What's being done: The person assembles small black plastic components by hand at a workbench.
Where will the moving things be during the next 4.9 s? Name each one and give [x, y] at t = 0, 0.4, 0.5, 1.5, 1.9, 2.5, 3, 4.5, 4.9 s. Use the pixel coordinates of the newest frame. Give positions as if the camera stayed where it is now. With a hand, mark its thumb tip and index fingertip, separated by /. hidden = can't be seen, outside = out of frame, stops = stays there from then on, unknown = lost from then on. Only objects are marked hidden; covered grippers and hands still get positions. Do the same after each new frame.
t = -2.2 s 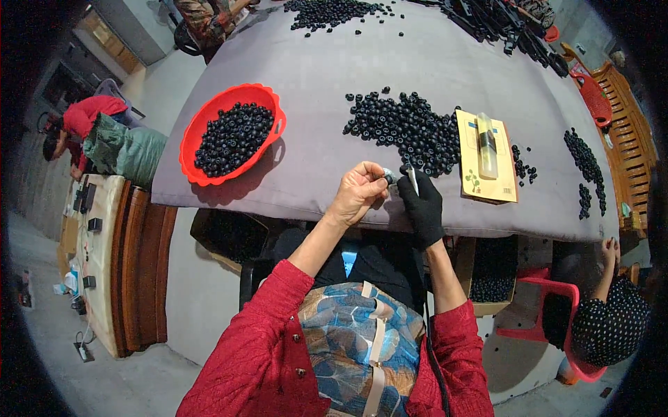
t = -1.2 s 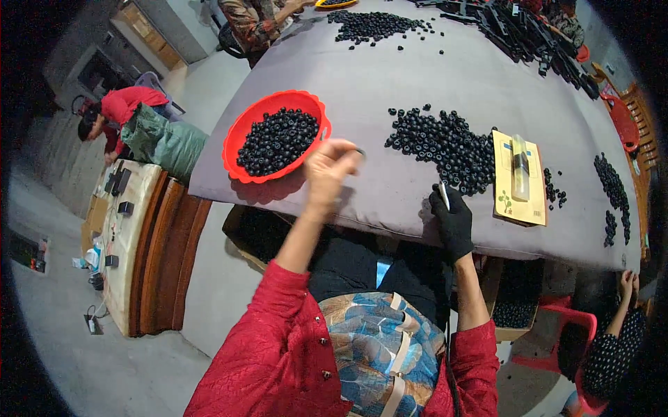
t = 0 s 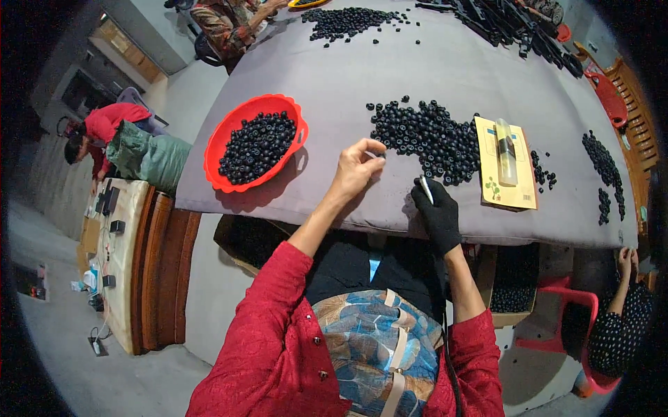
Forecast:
small white-handled trimming knife: [426, 189] [428, 188] [428, 187] [429, 188] [432, 185] [411, 188] [409, 186] stops
small black plastic ring: [382, 154] [406, 177] [405, 176] [415, 184] [408, 178] [403, 177] stops
left hand: [383, 161]/[383, 152] [406, 183]/[406, 171] [406, 183]/[405, 170] [409, 188]/[414, 178] [403, 184]/[405, 174] [400, 180]/[401, 166] stops

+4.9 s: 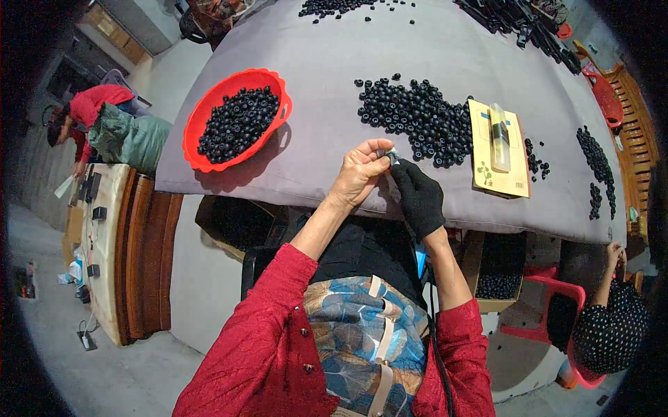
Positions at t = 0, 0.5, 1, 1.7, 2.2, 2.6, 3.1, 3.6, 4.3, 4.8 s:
small white-handled trimming knife: [397, 163] [399, 163] [399, 164] [403, 160] [406, 163] [403, 162] [401, 163] [408, 159] [414, 168] [418, 166]
small black plastic ring: [390, 157] [391, 157] [390, 157] [389, 155] [367, 151] hidden hidden hidden hidden hidden
small black plastic ring: hidden hidden hidden hidden hidden hidden hidden [378, 141] [407, 160] [403, 165]
left hand: [387, 160]/[389, 144] [387, 159]/[390, 143] [386, 158]/[387, 142] [383, 157]/[386, 142] [360, 150]/[365, 143] [248, 98]/[245, 92] [365, 123]/[365, 112] [375, 145]/[375, 138] [404, 161]/[406, 149] [399, 167]/[404, 155]

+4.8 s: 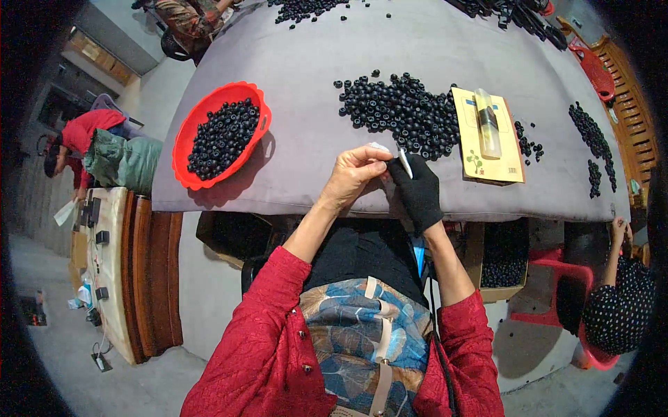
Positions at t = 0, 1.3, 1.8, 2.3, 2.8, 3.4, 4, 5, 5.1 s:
small white-handled trimming knife: [405, 163] [391, 172] [391, 172] [391, 170] [387, 168] stops
left hand: [385, 165]/[389, 153] [375, 161]/[379, 149] stops

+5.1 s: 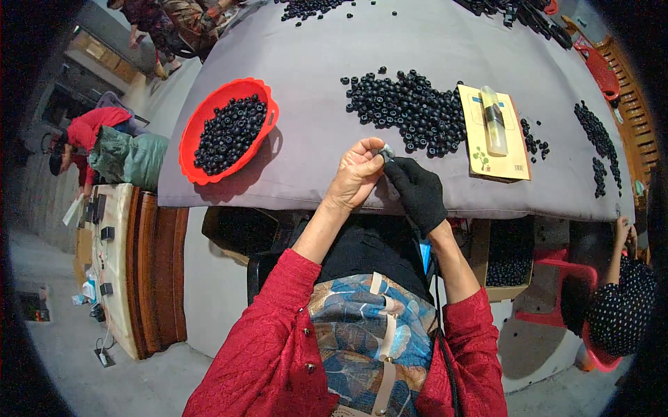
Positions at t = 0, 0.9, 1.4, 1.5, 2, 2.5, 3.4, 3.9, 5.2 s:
small white-handled trimming knife: [391, 160] [393, 154] [393, 157] [394, 159] [405, 150] [413, 160] [400, 154] [395, 166] [390, 161]
small black plastic ring: hidden hidden hidden hidden [388, 143] [401, 152] [388, 153] [387, 154] [384, 157]
left hand: [380, 158]/[381, 143] [235, 116]/[231, 109] [361, 125]/[361, 117] [366, 125]/[364, 116] [384, 144]/[385, 140] [398, 159]/[398, 151] [382, 154]/[384, 143] stops
right hand: [392, 171]/[388, 165] [393, 172]/[391, 160] [393, 173]/[392, 164] [393, 172]/[391, 163] [399, 172]/[399, 156] [402, 171]/[402, 156] [398, 167]/[398, 163] [393, 172]/[391, 169] [390, 173]/[388, 166]

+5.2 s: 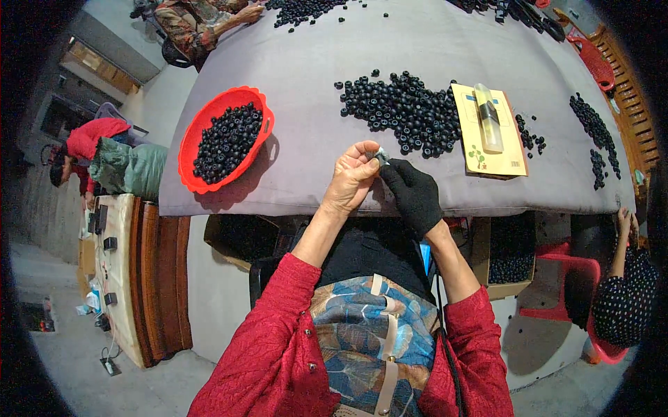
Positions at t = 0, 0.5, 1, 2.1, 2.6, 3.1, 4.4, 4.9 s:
small white-handled trimming knife: [386, 164] [385, 163] [393, 157] [387, 167] [386, 161] [391, 160] [396, 159] [405, 167]
small black plastic ring: [380, 160] [381, 160] [384, 158] [381, 156] [380, 156] [329, 144] hidden hidden
small black plastic ring: hidden hidden hidden hidden hidden hidden [371, 141] [392, 162]
left hand: [376, 161]/[375, 145] [378, 163]/[377, 146] [378, 160]/[379, 144] [375, 159]/[374, 143] [375, 160]/[374, 142] [327, 149]/[325, 140] [369, 145]/[371, 138] [389, 165]/[386, 152]

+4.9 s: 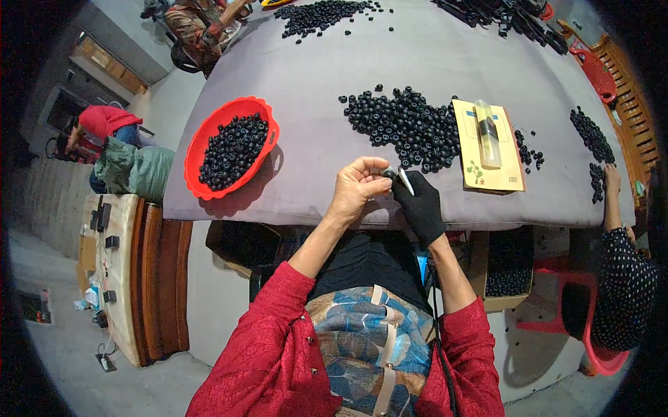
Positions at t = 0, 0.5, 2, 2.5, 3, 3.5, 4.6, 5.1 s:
small white-handled trimming knife: [405, 181] [409, 180] [389, 180] stops
small black plastic ring: [392, 176] [385, 173] [380, 171] stops
left hand: [389, 179]/[387, 166] [381, 174]/[382, 166] stops

